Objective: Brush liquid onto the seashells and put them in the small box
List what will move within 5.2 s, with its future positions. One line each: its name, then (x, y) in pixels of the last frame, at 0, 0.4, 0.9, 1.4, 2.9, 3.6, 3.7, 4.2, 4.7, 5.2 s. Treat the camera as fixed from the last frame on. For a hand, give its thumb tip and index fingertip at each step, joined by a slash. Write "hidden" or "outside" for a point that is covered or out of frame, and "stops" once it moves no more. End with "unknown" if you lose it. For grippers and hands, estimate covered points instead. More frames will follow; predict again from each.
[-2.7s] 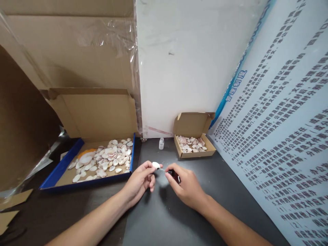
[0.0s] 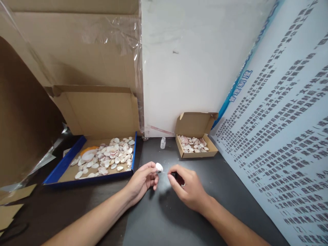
small brush with black cap handle: (173, 174) (174, 171) (172, 173) (172, 175) (172, 172) (173, 171) (171, 173) (172, 173) (174, 170) (177, 166)
right hand: (170, 175)/(169, 177) (171, 173)/(171, 175) (169, 175)/(168, 174) (168, 176)/(167, 177) (169, 174)/(167, 173) (170, 174)/(167, 174) (169, 175)/(166, 175) (169, 175)/(167, 174) (171, 172)/(169, 173) (173, 169)/(172, 171)

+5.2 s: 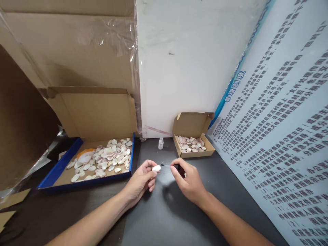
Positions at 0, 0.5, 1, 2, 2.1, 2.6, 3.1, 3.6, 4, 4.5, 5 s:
small brush with black cap handle: (175, 166) (173, 167) (173, 169) (172, 169) (172, 169) (173, 168) (173, 169) (173, 170) (171, 171) stops
white oval seashell: (156, 168) (156, 168) (157, 169) (156, 168) (157, 168) (157, 169) (158, 170) (116, 150) (113, 158) hidden hidden
left hand: (160, 172)/(156, 168) (159, 172)/(156, 168) (160, 173)/(155, 169) (160, 168)/(158, 167) (160, 168)/(159, 168) (159, 166)/(161, 171) (161, 169)/(159, 171) (122, 152)/(118, 152) (117, 159)/(115, 158) (116, 159)/(116, 164) (123, 164)/(127, 165)
right hand: (171, 169)/(170, 171) (170, 170)/(167, 171) (169, 170)/(169, 172) (169, 171)/(167, 174) (170, 170)/(167, 173) (170, 170)/(168, 173) (170, 170)/(169, 174) (169, 171)/(169, 175) (167, 172)/(168, 177) stops

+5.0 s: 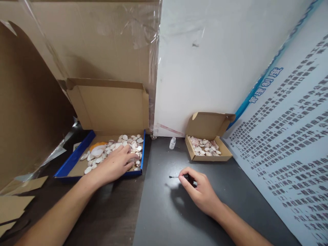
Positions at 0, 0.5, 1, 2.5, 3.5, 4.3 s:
small brush with black cap handle: (184, 176) (184, 178) (184, 176) (186, 160) (178, 172) (178, 173)
small round white seashell: hidden hidden hidden (167, 172) (170, 173) (165, 166)
left hand: (134, 161)/(138, 162) (135, 158)/(140, 156) (138, 152)/(139, 155) (173, 173)/(161, 177) (175, 174)/(171, 177) (166, 165)/(164, 168)
right hand: (180, 177)/(181, 183) (180, 178)/(181, 183) (180, 178)/(181, 182) (186, 159)/(183, 162) (178, 179)/(174, 175) (176, 176)/(173, 173)

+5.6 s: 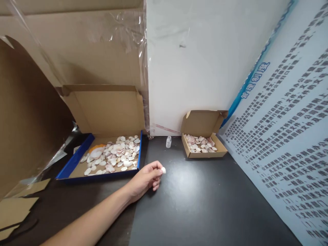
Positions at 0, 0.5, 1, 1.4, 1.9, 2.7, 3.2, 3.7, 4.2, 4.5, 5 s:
small brush with black cap handle: hidden (174, 187) (178, 171) (181, 173) (179, 170) (178, 175) (177, 177) (177, 175) (180, 173) (182, 170) (180, 177)

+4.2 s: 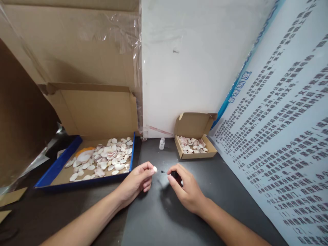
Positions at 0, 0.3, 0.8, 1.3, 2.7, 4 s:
small brush with black cap handle: (173, 174) (176, 171) (173, 178) (175, 174) (177, 171) (161, 160)
small round white seashell: (155, 169) (155, 170) (159, 175) (158, 174) hidden hidden
small clear bottle: (162, 144) (162, 144) (162, 144) (162, 144) (162, 143) (158, 168)
left hand: (157, 169)/(152, 173) (158, 171)/(154, 175) (160, 175)/(157, 178) (160, 175)/(157, 178) (163, 146)/(160, 143) (161, 172)/(160, 167)
right hand: (170, 177)/(168, 177) (174, 174)/(173, 178) (172, 179)/(170, 184) (173, 175)/(172, 181) (173, 172)/(173, 176) (162, 158)/(163, 166)

